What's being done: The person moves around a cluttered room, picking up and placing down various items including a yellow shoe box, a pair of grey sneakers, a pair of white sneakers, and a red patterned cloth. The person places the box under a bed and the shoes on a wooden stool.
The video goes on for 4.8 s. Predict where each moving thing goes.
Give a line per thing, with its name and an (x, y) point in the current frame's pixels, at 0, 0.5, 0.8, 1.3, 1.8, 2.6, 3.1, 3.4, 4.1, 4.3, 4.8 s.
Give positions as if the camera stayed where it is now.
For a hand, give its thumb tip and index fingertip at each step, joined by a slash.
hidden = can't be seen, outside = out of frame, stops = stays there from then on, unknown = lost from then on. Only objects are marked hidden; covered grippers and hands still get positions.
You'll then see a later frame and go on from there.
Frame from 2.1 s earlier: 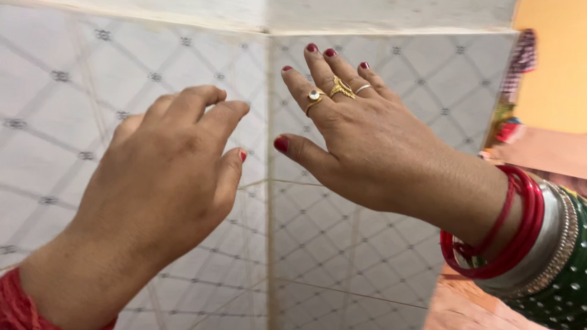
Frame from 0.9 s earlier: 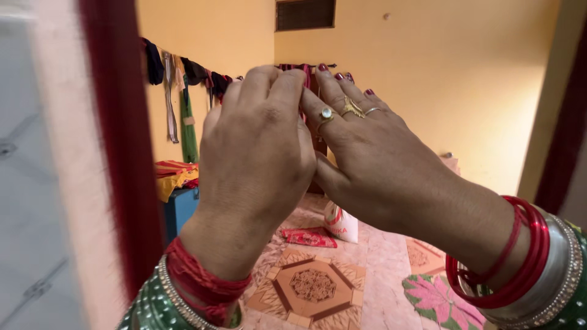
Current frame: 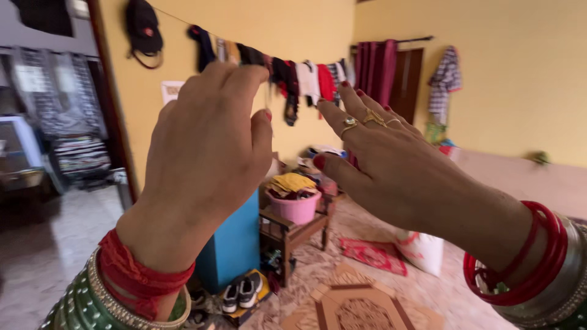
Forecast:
maroon cloth: hidden (279, 283) (279, 283) (279, 283) (279, 283) (279, 283) (279, 283) (279, 283) (265, 282) (263, 281) (238, 275)
left hand: (263, 111)/(260, 76) (261, 105)/(258, 82) (252, 109)/(248, 91) (218, 112)/(214, 98) (187, 117)/(184, 107) (183, 171)/(182, 165) (192, 220)/(193, 215) (198, 257)/(199, 252) (231, 281)/(230, 276) (225, 283)/(224, 277) (236, 277)/(237, 269)
right hand: (323, 160)/(332, 99) (293, 131)/(296, 96) (281, 121)/(280, 91) (241, 117)/(241, 96) (204, 129)/(203, 115) (203, 194)/(202, 188) (218, 240)/(221, 235) (236, 272)/(242, 271) (269, 286)/(271, 287) (266, 278)/(267, 276) (242, 267)/(237, 264)

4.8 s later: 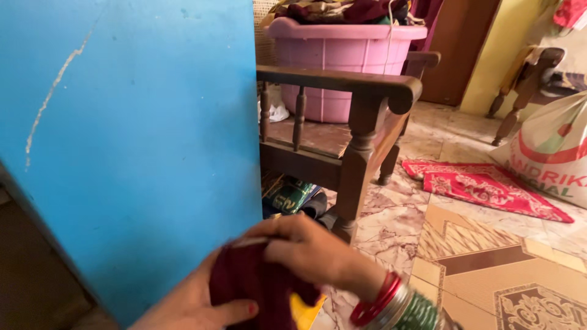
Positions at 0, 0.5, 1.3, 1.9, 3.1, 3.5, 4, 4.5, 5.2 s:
maroon cloth: (252, 284) (276, 194) (319, 144) (318, 122) (309, 142) stops
left hand: (241, 285)/(240, 252) (259, 233)/(230, 192) (292, 142)/(294, 125) (322, 143)/(315, 123) outside outside outside outside outside
right hand: (269, 253)/(242, 240) (284, 196)/(275, 190) (338, 149)/(364, 126) (336, 152)/(347, 142) (247, 305)/(265, 292) outside/(250, 300) (357, 314)/(345, 305) outside outside

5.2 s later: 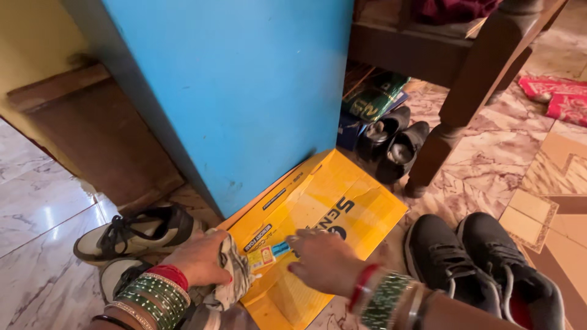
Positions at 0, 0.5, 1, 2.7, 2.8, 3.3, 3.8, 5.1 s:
crumpled beige rag: (231, 273) (228, 266) (227, 224) hidden outside stops
yellow matchbox: (261, 258) (261, 258) (261, 258) (261, 258) (261, 258) (257, 260) (254, 233) (407, 251)
small blue box: (281, 248) (281, 248) (281, 248) (281, 248) (281, 248) (293, 243) (304, 239) hidden
left hand: (230, 280)/(224, 234) (239, 258)/(215, 226) (225, 192)/(227, 198) (263, 260)/(260, 243) (260, 272)/(257, 251) (244, 278)/(246, 259) (259, 249)/(251, 230) (270, 284)/(264, 264)
right hand: (290, 269)/(291, 241) (278, 264)/(271, 243) (261, 218)/(266, 212) unknown

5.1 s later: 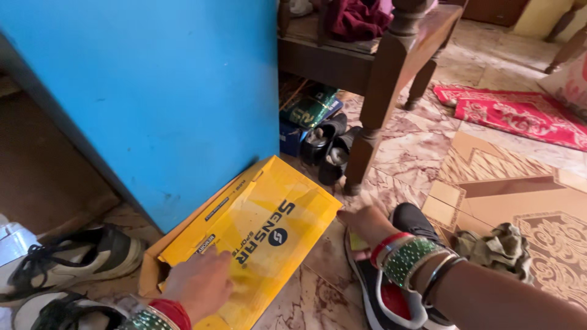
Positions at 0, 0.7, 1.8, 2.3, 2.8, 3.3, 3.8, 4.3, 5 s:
yellow matchbox: (358, 240) hidden (426, 201) (404, 191) (357, 195) hidden hidden hidden (239, 201)
yellow shoe box: (248, 243) (263, 235) (273, 249) (283, 246) (245, 226) (252, 234) (261, 236) (284, 241) (297, 162)
left hand: (230, 284)/(224, 264) (206, 258)/(199, 266) outside/(263, 318) (270, 274)/(260, 273) (192, 196)/(183, 191) (193, 214)/(176, 195) (214, 245)/(194, 212) (222, 261)/(219, 247) (250, 206)/(249, 199)
right hand: (338, 218)/(346, 224) (309, 249)/(323, 218) (410, 153)/(401, 182) (393, 158)/(388, 177) (346, 162)/(343, 168) (292, 237)/(304, 208) (299, 244)/(306, 209) (322, 226)/(324, 199) (247, 184)/(233, 183)

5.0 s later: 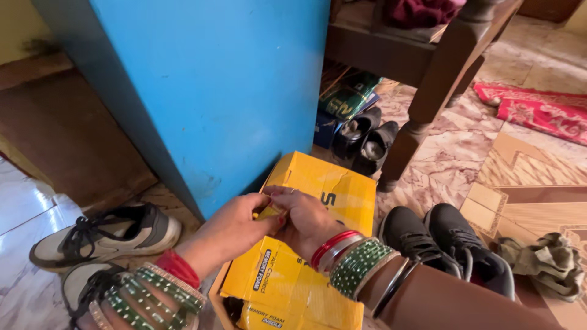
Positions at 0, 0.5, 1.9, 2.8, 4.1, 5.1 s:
yellow matchbox: (270, 213) (288, 167) (366, 70) (346, 149) hidden (356, 153)
left hand: (282, 218)/(279, 210) (294, 180)/(290, 160) (361, 75)/(357, 79) (343, 149)/(338, 138) (356, 169)/(350, 164) (356, 157)/(351, 143)
right hand: (277, 194)/(261, 192) (294, 168)/(288, 171) (408, 51)/(434, 30) (402, 77)/(432, 65) (402, 97)/(433, 88) (405, 95)/(437, 84)

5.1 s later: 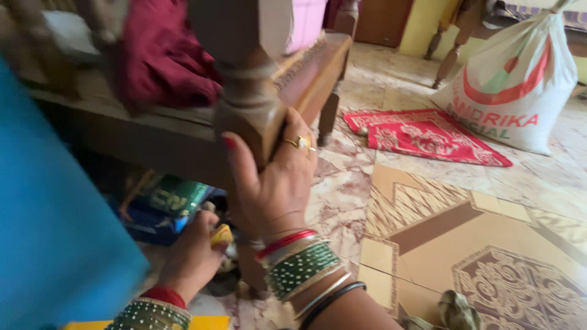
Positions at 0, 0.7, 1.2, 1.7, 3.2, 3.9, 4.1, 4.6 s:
yellow matchbox: (221, 236) (154, 132) (209, 88) hidden hidden (197, 87) stops
small blue box: hidden (152, 114) hidden hidden hidden (196, 75) stops
left hand: (225, 241)/(213, 219) (163, 140)/(157, 108) (203, 91)/(208, 85) (208, 75)/(199, 48) (218, 108)/(217, 86) (194, 147)/(156, 85) (103, 248)/(82, 185) outside
right hand: (230, 140)/(288, 110) (251, 150)/(283, 128) (248, 151)/(283, 130) (237, 149)/(276, 127) (240, 151)/(277, 129) (222, 128)/(258, 113) (206, 117)/(240, 101) outside/(244, 327)

